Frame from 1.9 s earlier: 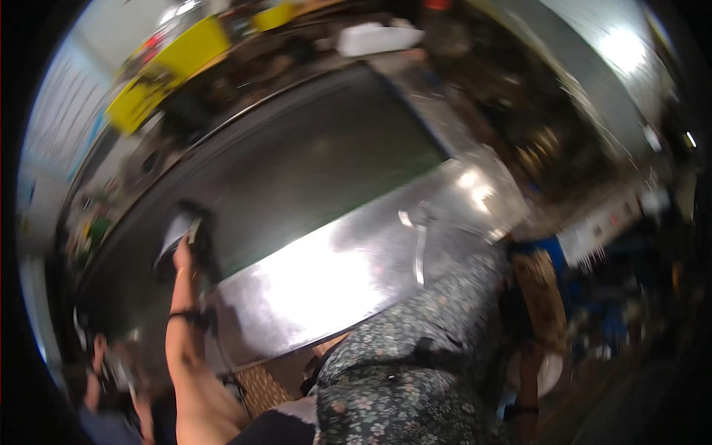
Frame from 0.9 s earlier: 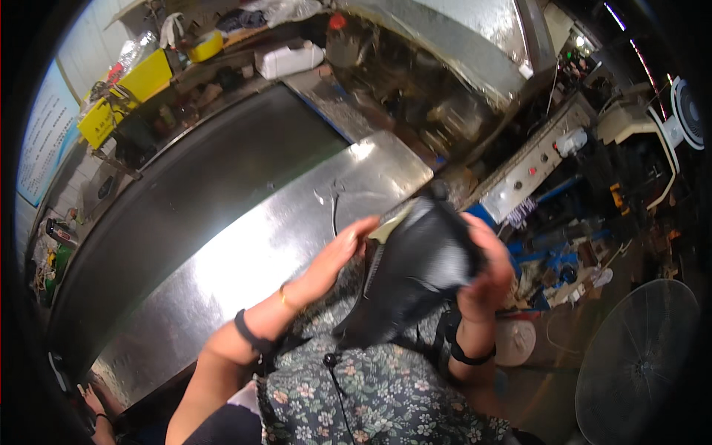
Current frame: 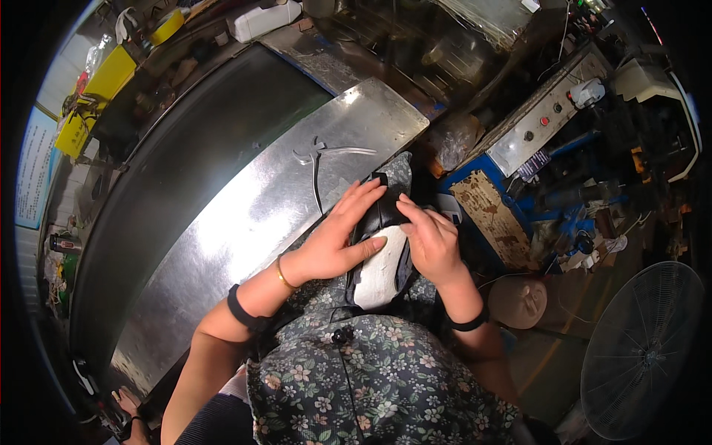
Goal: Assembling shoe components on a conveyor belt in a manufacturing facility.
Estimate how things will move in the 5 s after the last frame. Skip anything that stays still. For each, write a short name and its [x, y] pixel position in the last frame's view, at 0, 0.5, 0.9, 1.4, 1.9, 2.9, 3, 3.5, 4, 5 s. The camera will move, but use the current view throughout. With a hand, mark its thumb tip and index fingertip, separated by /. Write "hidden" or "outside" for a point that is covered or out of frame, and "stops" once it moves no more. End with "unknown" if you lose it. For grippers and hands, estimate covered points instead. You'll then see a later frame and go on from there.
black leather shoe with white insole: [379, 254] [383, 260] [381, 259] [372, 257] [379, 250] [362, 238] [357, 242] [350, 249] [363, 257] [446, 299]
left hand: [381, 244]/[385, 190] [378, 245]/[363, 186] [376, 232]/[369, 178] [380, 217]/[368, 189] [346, 185]/[366, 178] [345, 222]/[336, 216] [332, 207]/[346, 212] [330, 241]/[328, 220] [386, 191]/[394, 183] [421, 353]/[456, 322]
right hand: [399, 225]/[399, 204] [375, 229]/[374, 193] [379, 251]/[395, 218] [386, 236]/[384, 237] [390, 256]/[398, 227] [361, 239]/[397, 212] [363, 240]/[397, 213] [356, 251]/[388, 218] [416, 198]/[411, 178] [481, 286]/[454, 266]

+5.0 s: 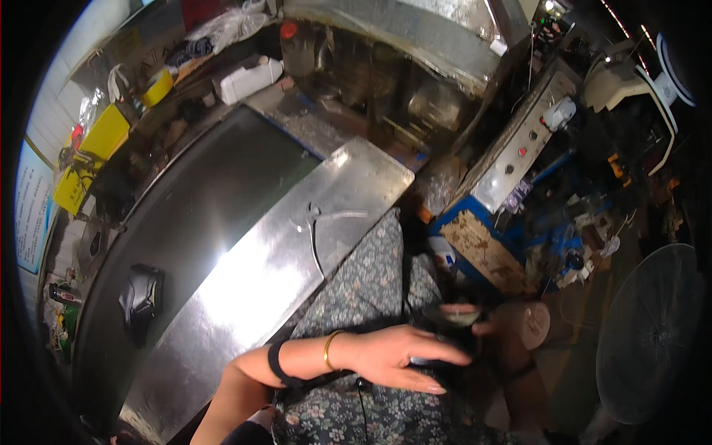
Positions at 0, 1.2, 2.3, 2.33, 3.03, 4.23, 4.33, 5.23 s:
black leather shoe with white insole: [447, 337] [336, 96] [336, 96] [336, 96] hidden hidden hidden hidden
black leather shoe with white insole: [141, 301] [141, 301] [338, 334] [340, 341] [393, 314] [392, 314] [377, 316] [351, 338]
left hand: [431, 386]/[459, 355] [151, 320]/[128, 315] [343, 245]/[369, 239] [346, 237]/[369, 228] [390, 255]/[378, 218] [357, 241]/[374, 246] [353, 255]/[344, 262] [348, 225]/[372, 230]
right hand: [478, 320]/[451, 306] [385, 208]/[380, 195] [457, 210]/[444, 184] [442, 219]/[432, 197] [424, 276]/[413, 265] [398, 286]/[406, 259] [378, 289]/[397, 264] [393, 284]/[394, 261]

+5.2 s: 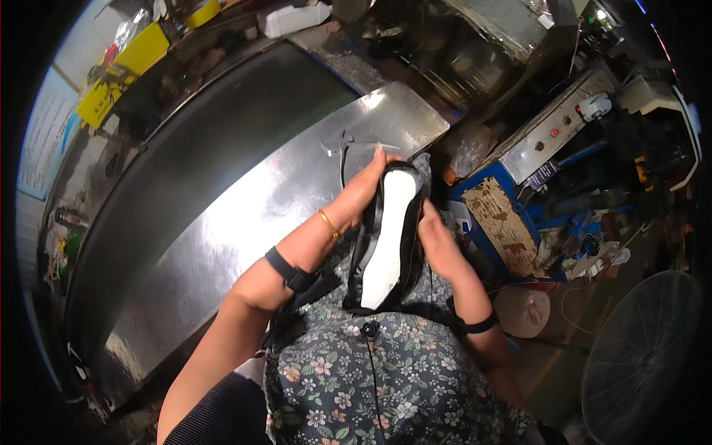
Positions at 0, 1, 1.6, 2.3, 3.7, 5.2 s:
black leather shoe with white insole: [387, 237] [393, 224] [444, 168] [411, 52] hidden hidden
left hand: [385, 149]/[407, 162] [431, 241]/[420, 166] [328, 163]/[334, 162] [237, 155]/[296, 135] [344, 244]/[350, 204] [411, 277]/[421, 246]
right hand: [420, 219]/[422, 200] [432, 207]/[426, 170] [504, 206]/[486, 197] [375, 207]/[369, 204] [351, 233]/[351, 197] [393, 288]/[389, 286]

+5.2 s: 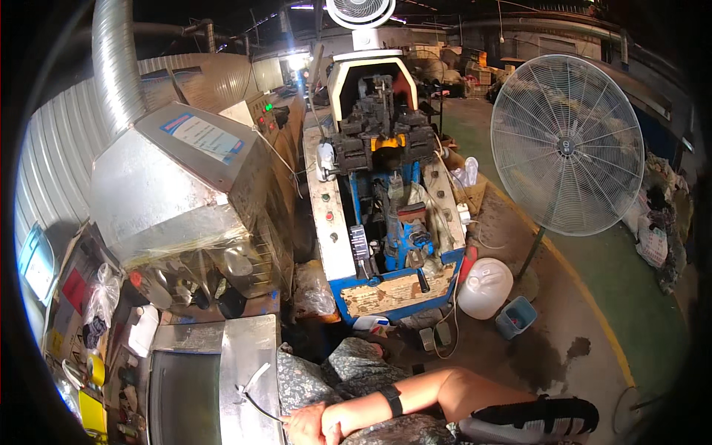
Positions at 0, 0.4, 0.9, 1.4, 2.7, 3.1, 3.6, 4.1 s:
black leather shoe with white insole: hidden hidden hidden hidden outside [276, 428] [284, 413] [284, 403]
left hand: [335, 422]/[322, 403] [336, 422]/[317, 402] outside unknown
right hand: [335, 437]/[336, 436] [302, 424]/[290, 420] [310, 438]/[300, 435] [307, 435]/[298, 433] [257, 396]/[241, 372] [292, 382]/[283, 363] [324, 374]/[322, 392] [324, 388]/[323, 388]

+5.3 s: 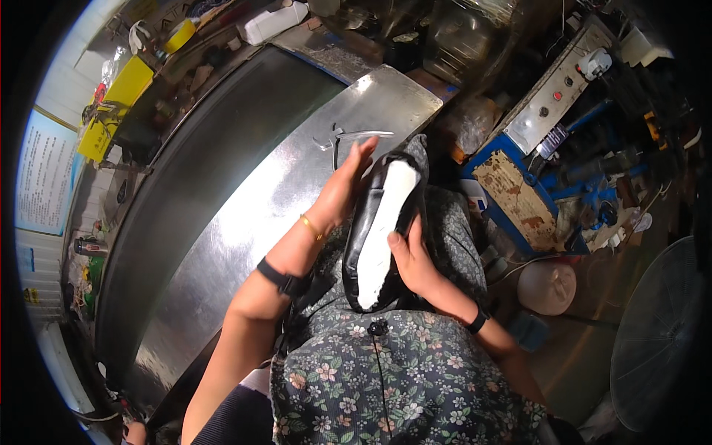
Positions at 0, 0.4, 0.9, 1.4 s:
black leather shoe with white insole: [382, 231] [387, 231] [374, 222] [431, 276]
left hand: [358, 149]/[378, 151] [407, 165]/[414, 155] [394, 162]/[398, 148] [388, 203]/[393, 180]
right hand: [394, 230]/[413, 203] [415, 155]/[399, 155] [409, 162]/[399, 146] [494, 274]/[472, 268]

